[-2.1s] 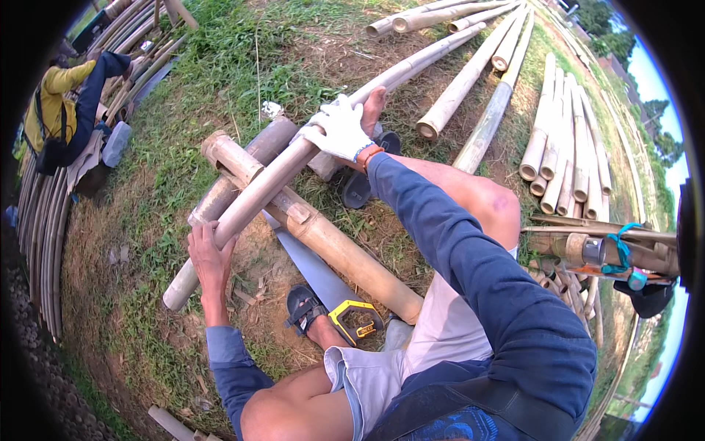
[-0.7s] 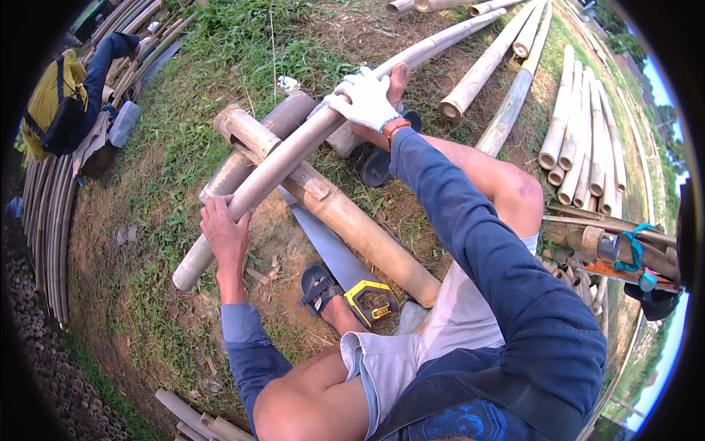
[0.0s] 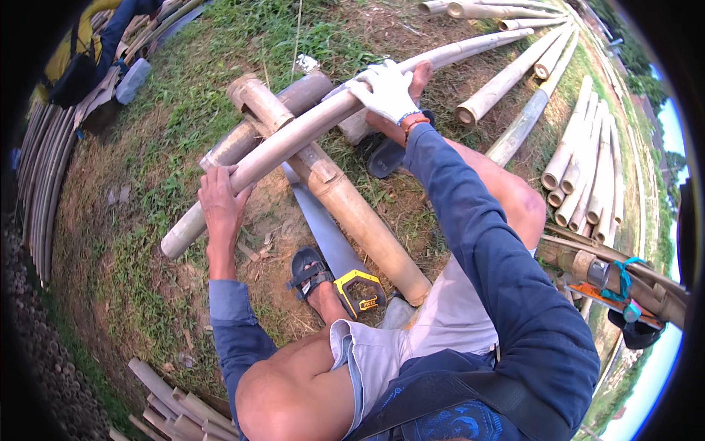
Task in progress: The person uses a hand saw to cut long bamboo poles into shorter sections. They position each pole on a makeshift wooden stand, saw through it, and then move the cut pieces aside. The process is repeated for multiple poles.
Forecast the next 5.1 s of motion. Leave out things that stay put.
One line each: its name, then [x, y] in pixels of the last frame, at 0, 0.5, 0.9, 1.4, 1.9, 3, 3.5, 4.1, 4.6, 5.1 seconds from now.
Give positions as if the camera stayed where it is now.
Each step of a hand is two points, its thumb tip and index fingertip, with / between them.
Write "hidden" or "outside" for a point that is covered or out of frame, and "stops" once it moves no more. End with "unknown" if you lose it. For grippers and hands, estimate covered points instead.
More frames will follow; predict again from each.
grey-green bamboo pole: [334, 112] [342, 115] [353, 104] [385, 95] [385, 95] [323, 128] [324, 126] [352, 124] [377, 104] [371, 109]
split bamboo measuring strip: [355, 94] [360, 94] [393, 76] [397, 81] stops
hand saw with yellow and black handle: [339, 256] [339, 256] [338, 253] [334, 262] [321, 290] [259, 256] [252, 254] [277, 207] [323, 159] [294, 197]
left hand: [255, 186]/[239, 166] [310, 236]/[294, 230] [327, 243]/[318, 240] [316, 254]/[313, 246] [282, 284]/[281, 277] [222, 192]/[208, 195] [220, 192]/[204, 194] [251, 209]/[234, 185] [283, 185]/[263, 163] [276, 194]/[256, 173]
right hand: [355, 90]/[365, 84] [361, 94]/[370, 87] [351, 94]/[362, 88] [337, 180]/[338, 150] [377, 328]/[359, 303] [290, 312]/[287, 289] [282, 306]/[282, 282] [320, 262]/[323, 236] [350, 231]/[361, 206] [322, 256]/[335, 226]

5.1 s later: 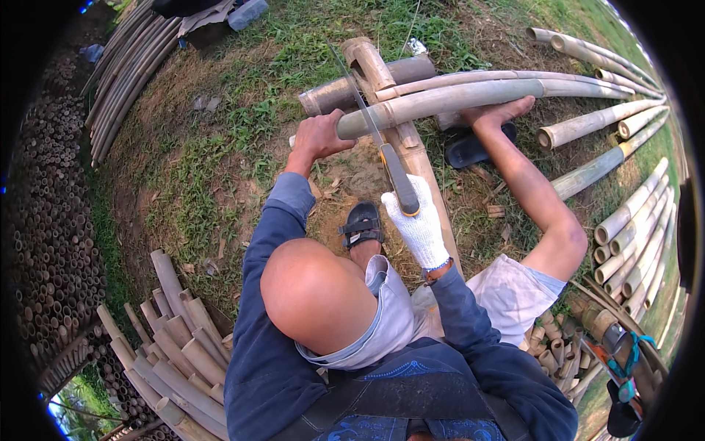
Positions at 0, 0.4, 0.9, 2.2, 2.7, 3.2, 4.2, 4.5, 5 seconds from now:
hand saw with yellow and black handle: [377, 135] [386, 147] [397, 198] [383, 115] [386, 134] [396, 175] [406, 213] [386, 150] [387, 142]
right hand: [381, 201]/[400, 180] [391, 218]/[410, 195] [408, 264]/[423, 231] [390, 179]/[402, 150] [391, 198]/[403, 169] [405, 235]/[418, 205] [415, 268]/[425, 237] [396, 213]/[408, 180] [397, 208]/[407, 177]

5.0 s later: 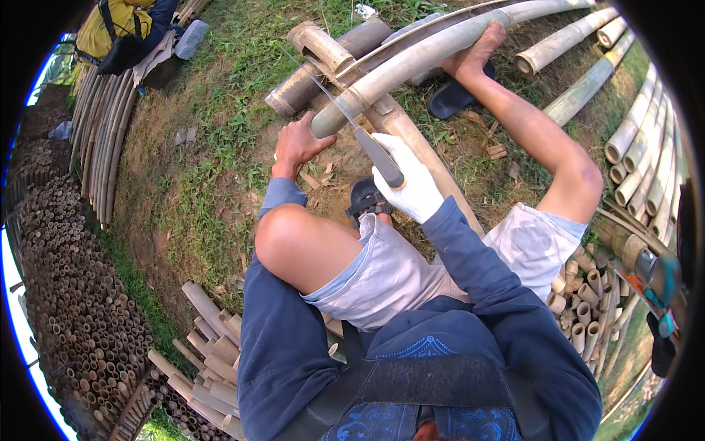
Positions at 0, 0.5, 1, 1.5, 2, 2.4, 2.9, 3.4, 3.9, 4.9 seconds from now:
hand saw with yellow and black handle: [351, 121] [314, 96] [319, 110] [325, 128] [375, 158] [418, 206] [396, 183] [368, 156] [351, 137] [361, 132]
right hand: [384, 182]/[383, 149] [363, 153]/[362, 123] [372, 150]/[369, 123] [386, 160]/[378, 134] [412, 207]/[412, 175] [446, 261]/[449, 228] [428, 232]/[427, 202] [409, 202]/[409, 172] [386, 176]/[385, 148] [393, 179]/[394, 153]

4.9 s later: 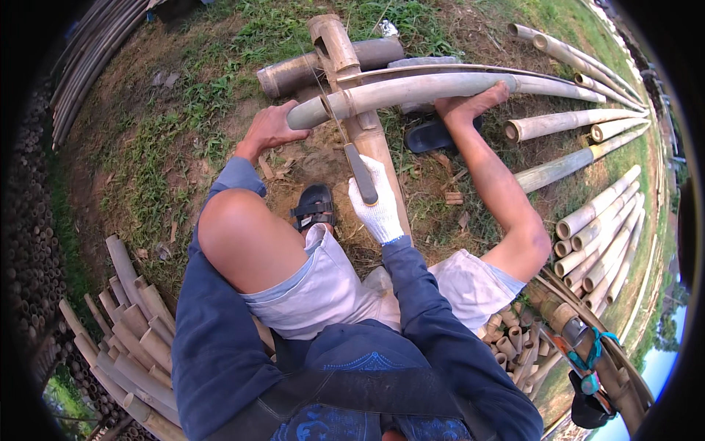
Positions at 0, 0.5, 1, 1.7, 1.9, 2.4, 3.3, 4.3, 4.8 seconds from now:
grey-green bamboo pole: [427, 86] [453, 81] [453, 81] [493, 80] [453, 52] [463, 108] [281, 174] outside outside
hand saw with yellow and black handle: [344, 136] [341, 200] stops
short bamboo piece: hidden [271, 137] [396, 196] [477, 403] hidden hidden hidden hidden hidden
left hand: [311, 134]/[302, 105] [281, 126]/[276, 126] [366, 161]/[372, 146] [327, 94]/[325, 61] [236, 110]/[233, 75] [157, 199]/[138, 158] [277, 221]/[272, 171] [143, 415]/[120, 424] outside
right hand: [351, 192]/[361, 167] [353, 264]/[348, 239] [388, 231]/[378, 200] [480, 391]/[474, 388] [504, 326]/[509, 317] [478, 84]/[436, 69] [458, 111]/[419, 91] [272, 76]/[238, 54] [409, 67]/[396, 66]

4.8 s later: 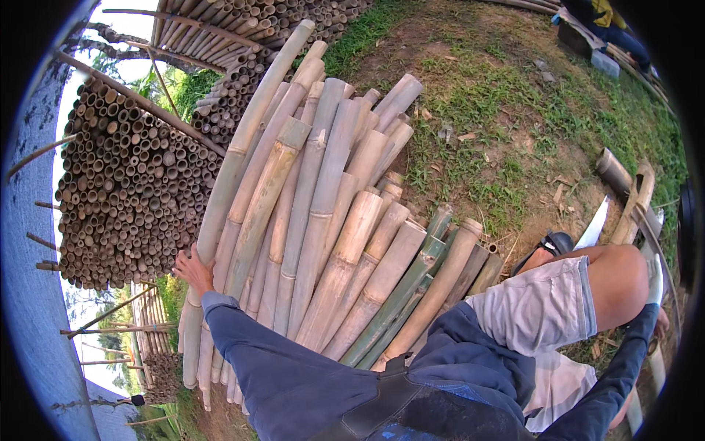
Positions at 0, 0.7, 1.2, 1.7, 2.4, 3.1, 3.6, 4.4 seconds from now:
grey-green bamboo pole: [224, 190] [251, 166] hidden hidden hidden hidden hidden hidden
split bamboo measuring strip: [664, 265] [664, 265] hidden hidden [672, 308] [679, 251] [673, 253] hidden
long tan bamboo pole: hidden hidden hidden hidden hidden hidden [656, 330] [679, 279]
left hand: [205, 260]/[188, 241] [459, 122]/[467, 111] [638, 249]/[651, 240] [635, 260]/[642, 253] [567, 212]/[576, 199] [571, 118]/[583, 111] [598, 174]/[606, 165] [554, 118]/[544, 102]
right hand: [655, 253]/[649, 245] [638, 332]/[647, 311] [619, 326]/[628, 316] unknown

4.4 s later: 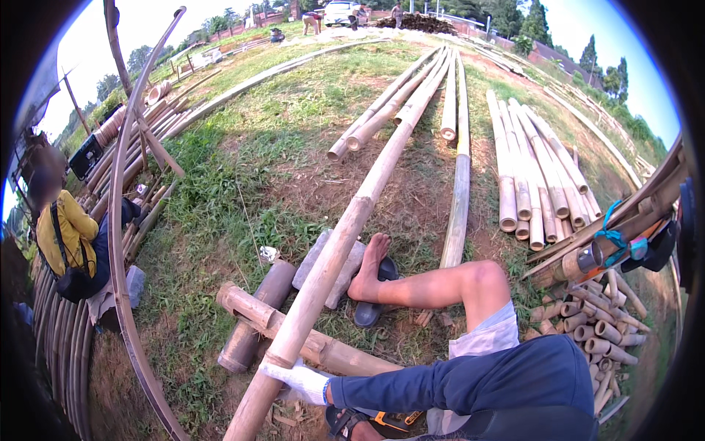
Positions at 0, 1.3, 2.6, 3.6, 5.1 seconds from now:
split bamboo measuring strip: [116, 237] [199, 257] [271, 405] outside hidden
long tan bamboo pole: [344, 237] [333, 296] [280, 372] [301, 348] [345, 274]
left hand: outside [312, 363]/[290, 344] [246, 415]/[248, 405] outside outside/[219, 440]
right hand: [264, 367]/[269, 359] [152, 281]/[144, 201] [368, 322]/[332, 326] outside/[222, 438] [275, 408]/[255, 392]

